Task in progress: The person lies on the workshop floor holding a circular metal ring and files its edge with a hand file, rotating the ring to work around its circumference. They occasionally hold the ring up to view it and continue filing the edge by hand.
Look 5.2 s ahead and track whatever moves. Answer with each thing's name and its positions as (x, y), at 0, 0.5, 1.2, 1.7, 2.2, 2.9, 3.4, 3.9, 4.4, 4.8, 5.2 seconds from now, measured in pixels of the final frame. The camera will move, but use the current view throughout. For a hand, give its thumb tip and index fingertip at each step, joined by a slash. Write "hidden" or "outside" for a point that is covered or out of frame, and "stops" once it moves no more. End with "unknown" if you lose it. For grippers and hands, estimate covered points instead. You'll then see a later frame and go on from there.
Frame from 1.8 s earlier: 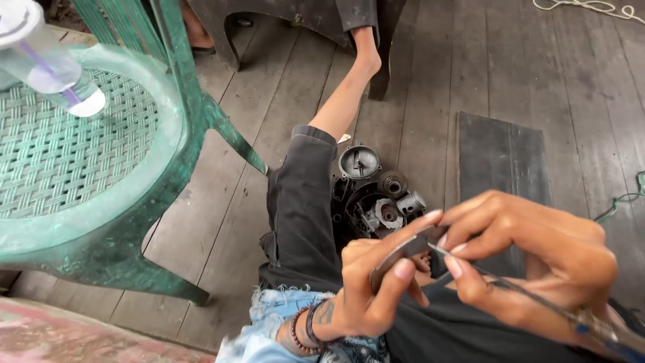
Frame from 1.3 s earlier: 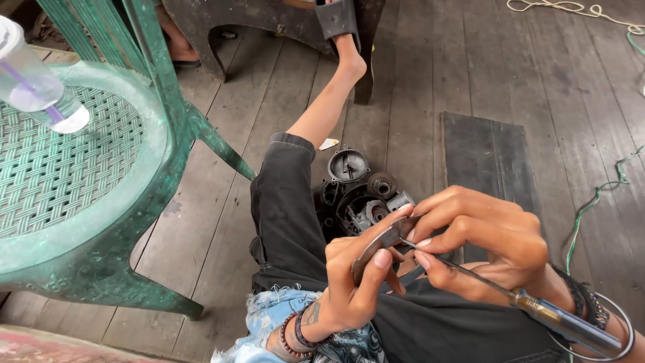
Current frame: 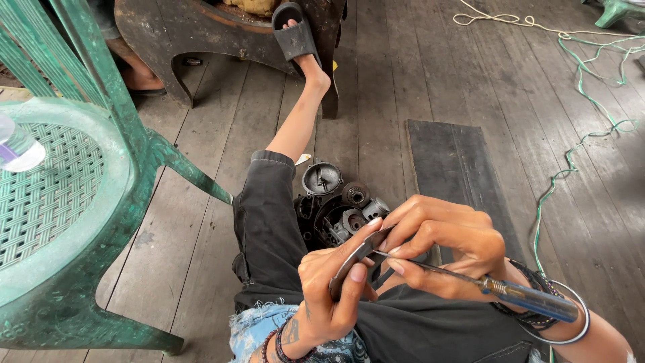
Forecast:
flat dark metal ring: (362, 260) (361, 260) (364, 259) (367, 266) stops
blue-handled hand file: (481, 283) (481, 284) (482, 286) (489, 296) (486, 301) (487, 304) (493, 300) (490, 301) (487, 301) (484, 304) (486, 306)
left hand: (362, 268)/(374, 225) (361, 269)/(374, 230) (363, 264)/(377, 229) (369, 272)/(386, 233) stops
right hand: (395, 265)/(403, 261) (391, 268)/(404, 262) (394, 260)/(406, 257) (402, 273)/(413, 270) stops

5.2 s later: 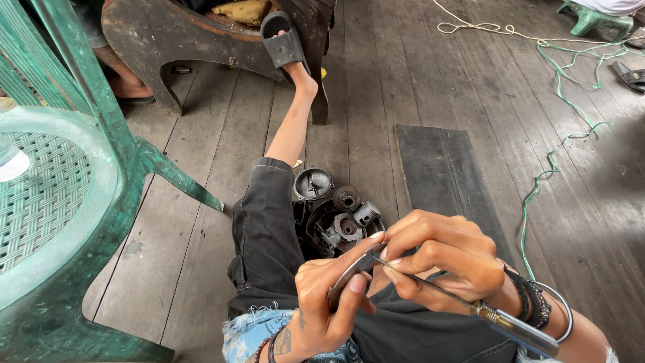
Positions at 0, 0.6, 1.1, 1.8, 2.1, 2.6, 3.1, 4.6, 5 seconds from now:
blue-handled hand file: (473, 307) (474, 302) (474, 306) (476, 303) (480, 301) (486, 300) (485, 303) (480, 298) (481, 298)

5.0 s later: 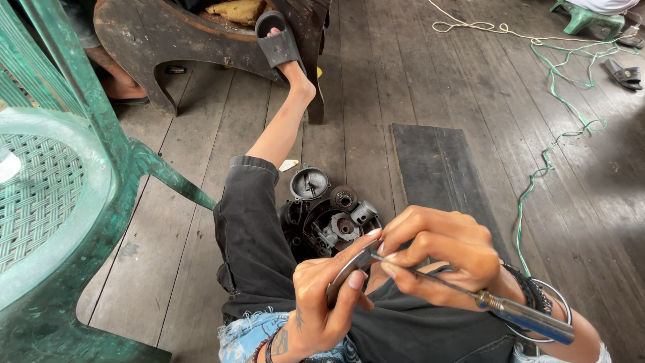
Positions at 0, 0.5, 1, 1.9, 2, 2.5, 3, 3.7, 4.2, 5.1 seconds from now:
flat dark metal ring: (358, 268) (360, 268) (360, 268) (360, 268) (361, 268) (366, 265) (365, 267) (366, 268) stops
blue-handled hand file: (477, 296) (478, 296) (474, 298) (471, 300) (471, 300) (473, 297) (474, 299) (476, 291) (481, 282) (472, 300)
left hand: (361, 277)/(373, 236) (361, 275)/(374, 238) (362, 277)/(373, 237) (362, 274)/(375, 237) (361, 275)/(374, 240) (363, 275)/(376, 235) (361, 275)/(374, 237) (362, 276)/(374, 235) (367, 286)/(385, 248) (362, 278)/(381, 245)
right hand: (388, 273)/(401, 268) (391, 268)/(403, 265) (389, 262)/(404, 263) (388, 267)/(401, 265) (388, 266)/(401, 265) (389, 263)/(402, 260) (390, 267)/(402, 264) (390, 261)/(402, 258) (396, 257)/(403, 253) (403, 258)/(416, 250)

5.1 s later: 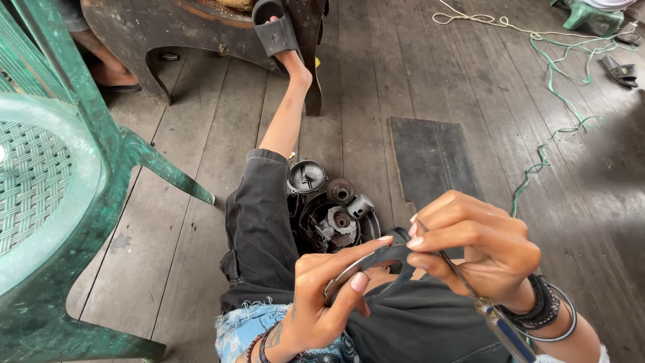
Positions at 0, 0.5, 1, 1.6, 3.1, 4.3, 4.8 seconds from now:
flat dark metal ring: (374, 266) (370, 269) (359, 262) (357, 263) (360, 263) (364, 265) (368, 266)
blue-handled hand file: (478, 299) (495, 291) (482, 295) (465, 299) (471, 295) (473, 292) (475, 291)
left hand: (365, 275)/(384, 241) (361, 276)/(379, 243) (351, 272)/(370, 235) (352, 272)/(370, 235) (352, 264)/(370, 229) (356, 267)/(372, 231) (359, 264)/(376, 232)
right hand: (407, 255)/(420, 247) (430, 268)/(400, 244) (413, 270)/(408, 263) (396, 277)/(399, 266) (402, 276)/(402, 267) (407, 258)/(411, 253) (409, 258)/(412, 254)

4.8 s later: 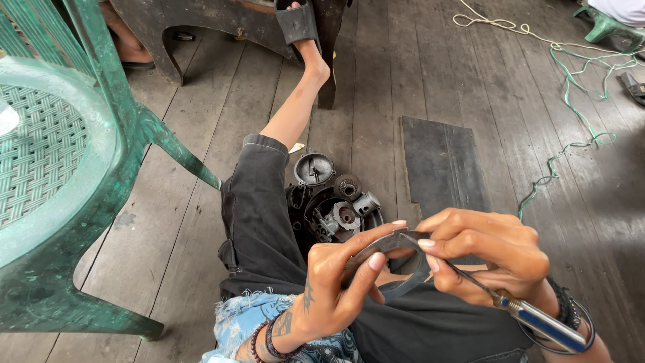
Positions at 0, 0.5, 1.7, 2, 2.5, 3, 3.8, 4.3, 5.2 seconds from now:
flat dark metal ring: (388, 262) (386, 260) (389, 262) (389, 261) (390, 262) (393, 263) (393, 264) (394, 264) (376, 258)
blue-handled hand file: (497, 296) (497, 294) (501, 302) (500, 304) (504, 303) (505, 307) (506, 305) (505, 295) (483, 286)
left hand: (379, 259)/(398, 228) (377, 256)/(398, 225) (381, 259)/(401, 226) (380, 259)/(400, 228) (381, 260)/(403, 227) (382, 262)/(404, 229) (384, 260)/(405, 229) (383, 261)/(405, 232) (382, 265)/(394, 242)
right hand: (429, 258)/(434, 254) (427, 258)/(432, 255) (427, 267)/(431, 264) (427, 274)/(433, 267) (428, 275)/(431, 266) (430, 276)/(431, 268) (431, 271)/(436, 267) (435, 260)/(444, 256) (415, 252)/(412, 225)

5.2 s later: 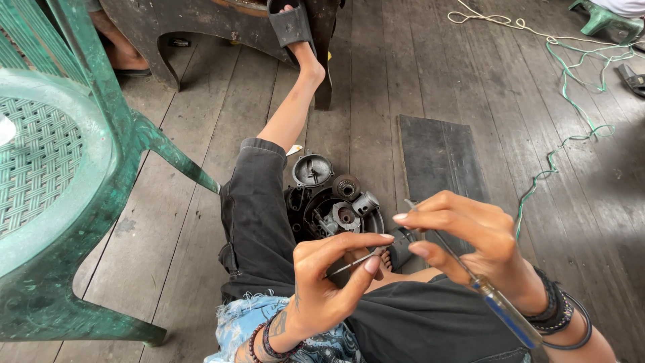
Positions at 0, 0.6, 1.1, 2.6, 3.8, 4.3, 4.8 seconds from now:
flat dark metal ring: (369, 256) (382, 248) (378, 255) (377, 262) stops
blue-handled hand file: (476, 281) (503, 268) (545, 272) (497, 294) (485, 300) (490, 300) (499, 298)
left hand: (375, 263)/(386, 240) (364, 251)/(377, 242) (366, 255)/(386, 244) (371, 259)/(391, 238) (362, 258)/(389, 237) (362, 263)/(389, 242) (362, 263)/(389, 241)
right hand: (408, 249)/(404, 222) (429, 238)/(428, 231) (465, 254)/(433, 223) (414, 271)/(424, 263) (414, 264)/(419, 249) (418, 258)/(421, 251) (412, 270)/(416, 260)

